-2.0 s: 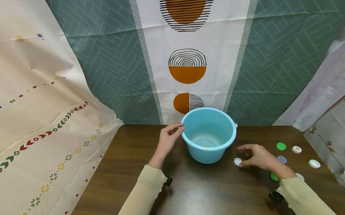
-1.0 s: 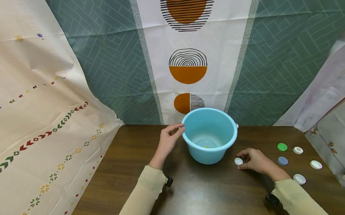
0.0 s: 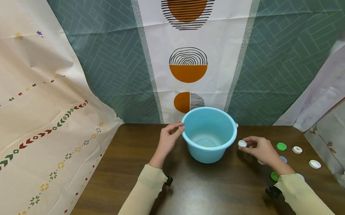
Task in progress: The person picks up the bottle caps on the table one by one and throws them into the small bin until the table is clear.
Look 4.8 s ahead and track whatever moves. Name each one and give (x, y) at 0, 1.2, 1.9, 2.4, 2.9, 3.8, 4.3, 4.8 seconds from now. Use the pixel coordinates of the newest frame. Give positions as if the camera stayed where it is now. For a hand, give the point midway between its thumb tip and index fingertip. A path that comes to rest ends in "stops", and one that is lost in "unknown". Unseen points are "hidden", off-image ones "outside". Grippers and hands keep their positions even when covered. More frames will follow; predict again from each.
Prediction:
small white bottle cap: (242, 143) (245, 123) (238, 117) (232, 114) (225, 112) (215, 113) (208, 113) (205, 122)
right hand: (240, 145) (243, 124) (236, 118) (230, 115) (223, 113) (212, 114) (207, 114) (205, 113)

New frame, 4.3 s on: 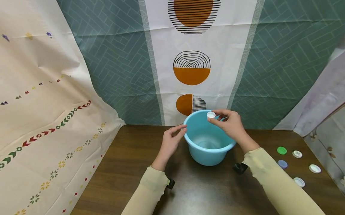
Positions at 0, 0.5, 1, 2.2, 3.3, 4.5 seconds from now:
small white bottle cap: (211, 115) (208, 123) (215, 141) stops
green bottle cap: (282, 150) (282, 150) (282, 150) hidden (282, 150) (275, 149)
right hand: (209, 116) (208, 115) (210, 114) (265, 128) (282, 150) (274, 150)

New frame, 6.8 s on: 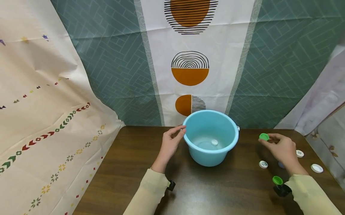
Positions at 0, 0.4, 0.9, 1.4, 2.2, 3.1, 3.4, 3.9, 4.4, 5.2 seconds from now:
green bottle cap: (264, 137) (259, 132) (251, 126) (245, 122) (236, 118) (224, 117) (222, 116) (217, 115) (213, 116) (213, 148)
right hand: (262, 138) (258, 134) (249, 127) (243, 122) (234, 118) (222, 117) (220, 117) (215, 116) (211, 117) (215, 115)

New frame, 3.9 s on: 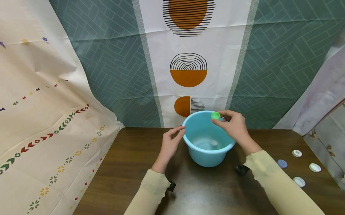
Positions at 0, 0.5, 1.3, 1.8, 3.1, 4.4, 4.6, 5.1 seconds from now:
green bottle cap: (216, 116) (212, 117) (212, 148) stops
white bottle cap with printed logo: (297, 153) (297, 153) (297, 153) (297, 153) hidden (288, 151) (285, 151) (281, 149)
right hand: (213, 117) (210, 118) (213, 116) (229, 117) (295, 137) (286, 150) (285, 151) (281, 149)

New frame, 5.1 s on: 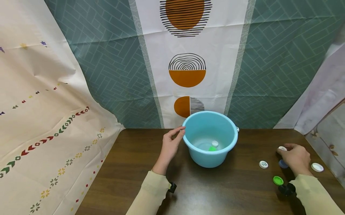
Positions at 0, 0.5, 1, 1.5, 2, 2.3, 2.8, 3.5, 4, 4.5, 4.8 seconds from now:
white bottle cap with printed logo: (282, 149) (274, 143) (262, 134) (251, 129) (243, 124) (241, 122) (237, 117) (223, 117) (216, 116) (212, 114) (210, 114)
right hand: (282, 148) (272, 142) (261, 132) (250, 127) (242, 122) (241, 120) (235, 116) (222, 116) (215, 115) (211, 114) (209, 113)

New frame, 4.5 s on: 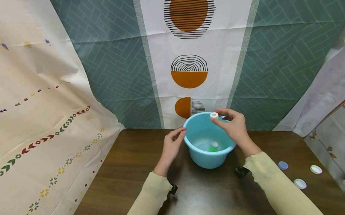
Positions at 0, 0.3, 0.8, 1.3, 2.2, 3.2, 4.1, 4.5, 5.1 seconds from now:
right hand: (213, 115) (211, 114) (210, 113) (211, 113) (231, 114) (284, 125) (318, 151) (311, 153) (308, 155)

